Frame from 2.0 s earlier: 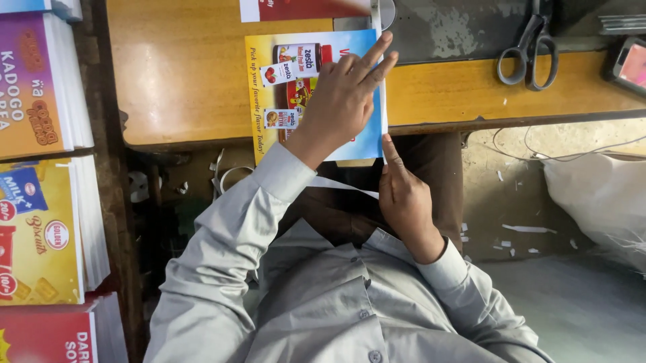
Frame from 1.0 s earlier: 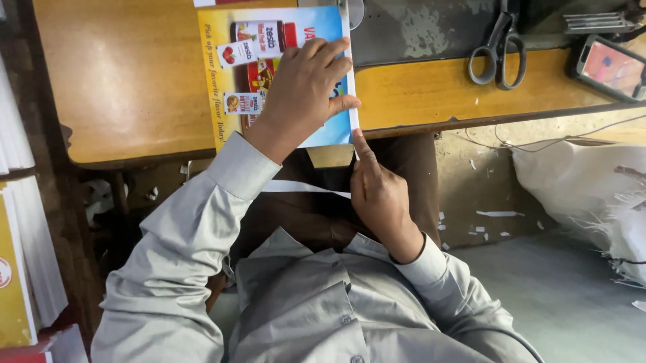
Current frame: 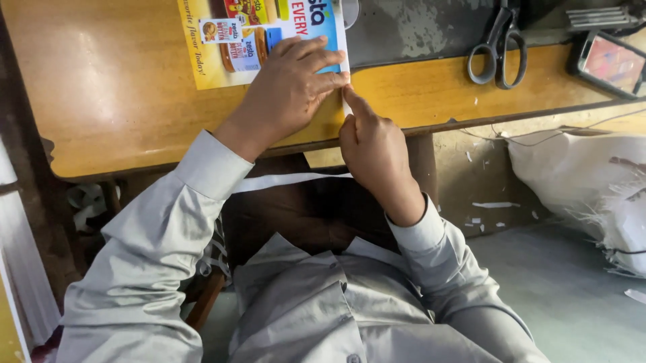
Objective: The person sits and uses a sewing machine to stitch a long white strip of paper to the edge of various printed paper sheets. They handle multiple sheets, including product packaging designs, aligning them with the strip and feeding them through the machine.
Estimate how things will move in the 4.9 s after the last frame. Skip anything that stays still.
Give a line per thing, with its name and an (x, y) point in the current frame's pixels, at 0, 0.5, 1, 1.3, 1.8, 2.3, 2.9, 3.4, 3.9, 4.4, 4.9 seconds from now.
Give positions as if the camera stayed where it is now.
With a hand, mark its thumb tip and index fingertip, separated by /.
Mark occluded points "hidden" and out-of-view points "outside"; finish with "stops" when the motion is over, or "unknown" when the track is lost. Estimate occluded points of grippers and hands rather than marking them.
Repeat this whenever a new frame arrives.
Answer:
yellow and blue Zesta printed sheet: (262, 25) outside outside (261, 21) (262, 18) (260, 5) (240, 9) stops
long white strip: (346, 101) (348, 90) (352, 128) (352, 136) (353, 133) (353, 122) (353, 130) stops
left hand: (336, 84)/(347, 81) (333, 76)/(345, 64) (348, 73)/(347, 58) (355, 93)/(346, 67) (357, 120)/(348, 88) (356, 98)/(346, 66) (301, 123)/(294, 93) (4, 180)/outside outside outside outside
right hand: (352, 120)/(348, 89) (353, 111)/(345, 79) (360, 180)/(357, 146) (362, 182)/(357, 150) (361, 177)/(355, 147) (361, 165)/(357, 136) (360, 174)/(354, 145) (354, 176)/(351, 146) stops

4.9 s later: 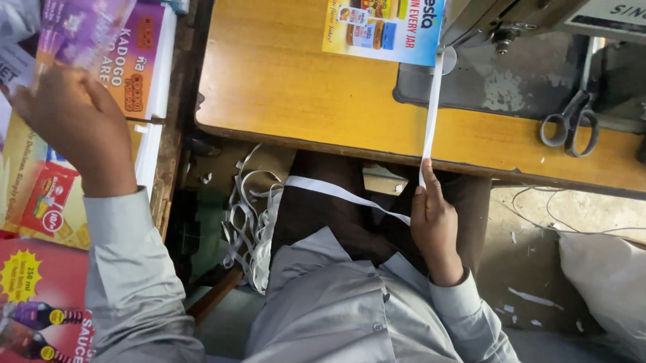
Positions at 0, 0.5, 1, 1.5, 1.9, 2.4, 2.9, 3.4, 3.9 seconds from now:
purple and orange Kadogo printed sheet: (81, 30) (357, 104) (388, 117) (384, 121) (385, 120) (385, 119) (386, 115) (393, 113) (396, 92)
left hand: (83, 74)/(88, 84) (375, 158)/(373, 157) (416, 156)/(422, 132) (427, 150)/(424, 128) (430, 127)/(444, 98) (438, 132)/(438, 108) (441, 132)/(440, 102) (440, 138)/(438, 105) (441, 121)/(438, 92)
right hand: (421, 192)/(427, 163) (429, 191)/(433, 163) (438, 188)/(439, 163) (431, 188)/(438, 162) (426, 190)/(435, 163) (424, 193)/(429, 167) (423, 193)/(428, 167) (425, 192)/(430, 166) (427, 179)/(436, 151)

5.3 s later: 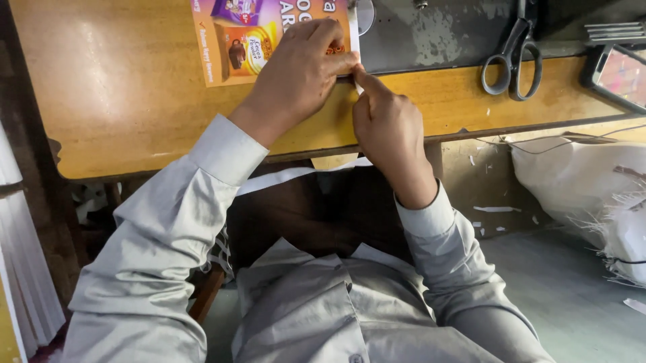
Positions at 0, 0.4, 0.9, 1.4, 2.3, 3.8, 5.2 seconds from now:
purple and orange Kadogo printed sheet: (273, 25) (271, 26) (275, 46) (276, 43) (264, 21) outside outside
yellow biscuits printed sheet: (7, 323) (7, 323) (7, 323) (7, 323) (7, 323) (7, 323) outside
long white strip: (358, 86) (361, 94) (363, 135) (363, 139) (362, 123) (365, 137) (359, 141)
left hand: (334, 63)/(350, 66) (349, 75)/(353, 73) (370, 99)/(354, 83) (369, 121)/(359, 92) (368, 105)/(355, 75) outside outside
right hand: (366, 97)/(356, 72) (367, 109)/(359, 82) (371, 181)/(368, 149) (371, 185)/(367, 153) (367, 158)/(366, 127) (366, 183)/(362, 151) (363, 186)/(365, 153)

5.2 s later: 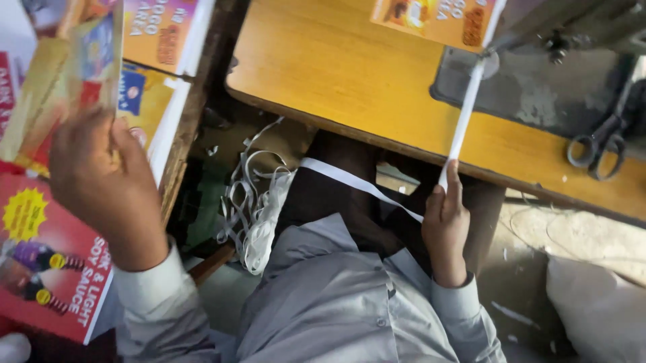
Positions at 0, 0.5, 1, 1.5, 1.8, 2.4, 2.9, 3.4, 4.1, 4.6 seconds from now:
yellow biscuits printed sheet: (63, 91) (392, 101) (400, 101) (410, 107) (413, 111) (402, 105) (403, 101) (403, 100) (408, 79) (420, 55)
long white strip: (453, 151) (459, 151) (457, 153) (455, 153) (462, 156) (453, 157) (452, 156) (453, 156) (456, 142) (465, 118)
left hand: (113, 122)/(112, 112) (441, 132)/(439, 125) (450, 148)/(441, 138) (462, 159)/(465, 135) (464, 149)/(475, 125) (455, 140)/(462, 116) (456, 135)/(460, 113) (462, 145)/(471, 111) (463, 130)/(467, 97) (449, 118)/(465, 118)
right hand: (440, 190)/(453, 163) (442, 190)/(456, 163) (446, 193)/(464, 166) (448, 194)/(462, 166) (450, 191)/(466, 162) (443, 190)/(455, 165) (440, 194)/(455, 168) (440, 198)/(453, 168) (447, 178)/(459, 152) (460, 152)/(463, 125)

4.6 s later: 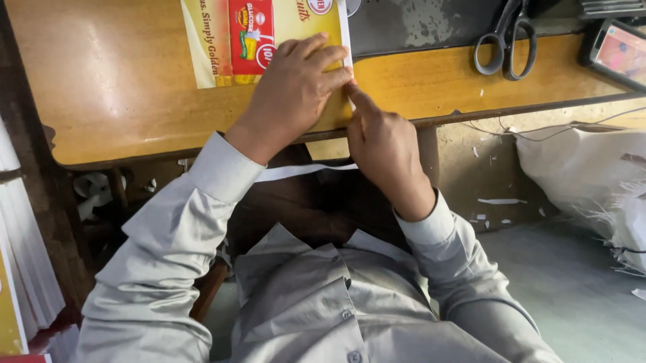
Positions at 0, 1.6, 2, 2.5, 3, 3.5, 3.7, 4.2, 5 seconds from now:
yellow biscuits printed sheet: (264, 20) outside outside outside outside outside stops
long white strip: (349, 76) (326, 117) stops
smartphone in black case: (620, 52) (625, 57) (616, 70) outside outside outside outside outside outside
left hand: (332, 83)/(349, 75) (327, 30)/(344, 15) (329, 30)/(347, 15) (330, 31)/(346, 14) (332, 29)/(348, 16) stops
right hand: (359, 117)/(350, 84) (615, 99)/outside (600, 107)/outside (632, 108)/outside (643, 95)/outside outside outside outside (638, 53)/outside

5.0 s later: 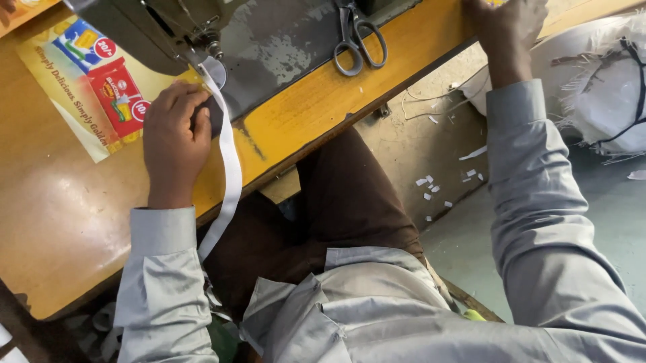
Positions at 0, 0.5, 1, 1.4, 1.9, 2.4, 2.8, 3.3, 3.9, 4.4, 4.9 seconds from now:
smartphone in black case: (495, 2) (491, 17) (491, 17) (491, 17) (491, 17) (491, 17) (491, 17) (491, 17) (491, 17) (497, 21) (503, 24)
right hand: outside (530, 48)/(515, 21) (518, 41)/(497, 21) (527, 31)/outside (537, 27)/outside (510, 59)/(520, 36) (517, 63)/(530, 45) (520, 47)/(537, 37) outside (472, 12)/(489, 14) (479, 25)/(515, 22)

